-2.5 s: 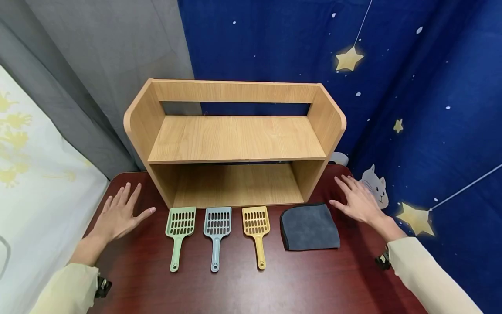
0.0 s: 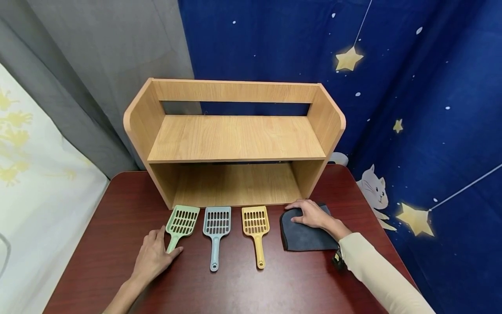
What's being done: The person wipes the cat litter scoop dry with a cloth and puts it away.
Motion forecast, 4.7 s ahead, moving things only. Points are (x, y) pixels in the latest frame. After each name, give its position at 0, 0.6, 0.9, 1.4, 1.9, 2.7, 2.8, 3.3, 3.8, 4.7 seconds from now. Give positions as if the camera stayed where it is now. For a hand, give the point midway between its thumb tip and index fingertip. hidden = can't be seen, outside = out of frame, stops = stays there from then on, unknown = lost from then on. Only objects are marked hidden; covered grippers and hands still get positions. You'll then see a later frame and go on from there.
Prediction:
green litter scoop: (179, 229) (177, 230) (176, 230) (185, 224) (201, 216) (227, 207) (231, 207) (245, 208) (251, 209) (254, 210)
dark gray folded cloth: (309, 230) (311, 231) (313, 230) (316, 226) (317, 219) (304, 203) (303, 202) (292, 199) (282, 202) (284, 202)
left hand: (167, 238) (163, 244) (160, 242) (168, 235) (183, 223) (210, 213) (213, 212) (228, 214) (239, 212) (243, 212)
right hand: (284, 215) (286, 212) (290, 209) (301, 201) (310, 195) (308, 193) (307, 192) (289, 188) (255, 200) (255, 202)

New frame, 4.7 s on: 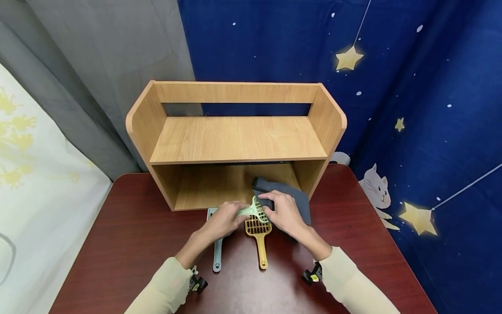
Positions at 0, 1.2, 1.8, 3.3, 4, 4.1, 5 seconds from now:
green litter scoop: (256, 210) (250, 210) (257, 217) (261, 219) (252, 211) (253, 209) (258, 197)
dark gray folded cloth: (285, 202) (289, 199) (275, 196) (263, 196) (290, 199) (291, 198) (261, 215)
left hand: (245, 213) (232, 215) (240, 219) (243, 221) (233, 214) (234, 214) (240, 205)
right hand: (257, 203) (288, 188) (273, 189) (263, 193) (292, 185) (293, 185) (271, 197)

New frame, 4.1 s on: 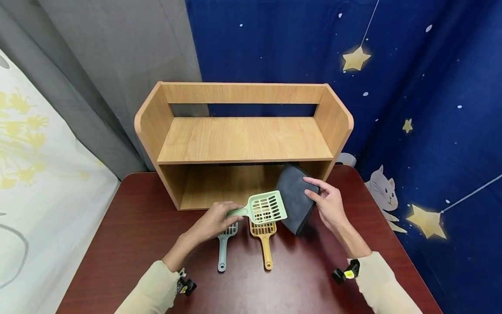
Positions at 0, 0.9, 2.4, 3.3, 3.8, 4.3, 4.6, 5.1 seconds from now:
green litter scoop: (258, 209) (263, 197) (259, 207) (255, 197) (260, 191) (255, 194) (258, 189) (255, 193)
dark gray folded cloth: (296, 199) (266, 215) (293, 200) (286, 211) (273, 211) (284, 201) (274, 210) (286, 203)
left hand: (239, 214) (246, 205) (241, 213) (238, 204) (245, 200) (240, 202) (245, 200) (240, 203)
right hand: (299, 185) (277, 197) (297, 189) (286, 206) (265, 211) (278, 199) (263, 209) (285, 195)

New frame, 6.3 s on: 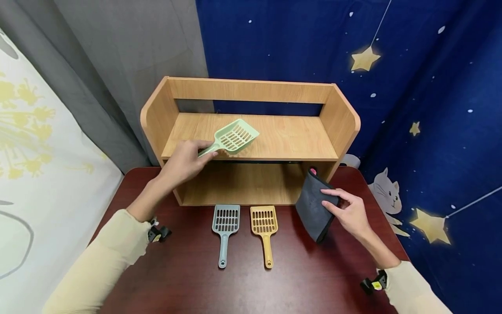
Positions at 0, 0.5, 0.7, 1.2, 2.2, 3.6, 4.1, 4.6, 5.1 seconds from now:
green litter scoop: (228, 141) (217, 133) (212, 129) (214, 126) (222, 128) stops
dark gray folded cloth: (317, 207) (321, 206) (322, 207) (323, 208) (322, 210) (311, 208) (304, 210) (297, 212) (300, 213)
left hand: (212, 149) (202, 140) (200, 138) (204, 136) (213, 140) (204, 201) (214, 222) (216, 228) (212, 232)
right hand: (319, 198) (325, 198) (326, 198) (328, 199) (327, 201) (316, 201) (308, 201) (301, 203) (303, 203)

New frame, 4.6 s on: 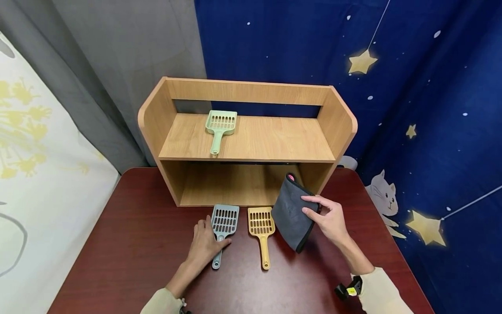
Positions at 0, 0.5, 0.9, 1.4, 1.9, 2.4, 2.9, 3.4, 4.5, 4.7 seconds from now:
light blue litter scoop: (223, 229) (221, 226) (216, 225) (221, 216) (243, 209) (259, 211) (262, 209) (261, 209) (265, 212) (271, 217)
dark gray folded cloth: (294, 214) (297, 214) (300, 214) (304, 211) (300, 203) (288, 204) (287, 205) (288, 203) (296, 196) (284, 196)
left hand: (213, 229) (209, 233) (203, 233) (209, 222) (228, 212) (252, 212) (253, 210) (257, 209) (248, 212) (255, 216)
right hand: (299, 205) (301, 205) (305, 204) (309, 201) (298, 194) (263, 199) (272, 198) (262, 200) (294, 187) (284, 190)

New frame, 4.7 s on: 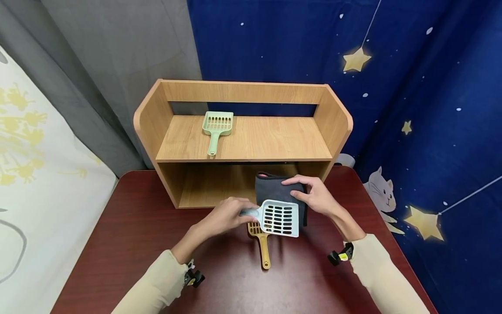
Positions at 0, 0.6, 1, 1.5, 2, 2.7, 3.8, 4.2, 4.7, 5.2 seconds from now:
light blue litter scoop: (269, 216) (263, 213) (273, 215) (260, 209) (262, 197) (266, 197) (263, 199) (257, 203) (250, 200) (254, 197)
dark gray folded cloth: (282, 195) (289, 196) (270, 192) (295, 199) (295, 199) (278, 206) (286, 201) (293, 200) (300, 206) (287, 214)
left hand: (254, 216) (248, 214) (259, 216) (245, 210) (247, 202) (251, 203) (247, 205) (241, 208) (235, 204) (240, 202)
right hand: (282, 189) (287, 190) (269, 189) (292, 186) (297, 181) (287, 189) (289, 187) (297, 186) (302, 196) (286, 206)

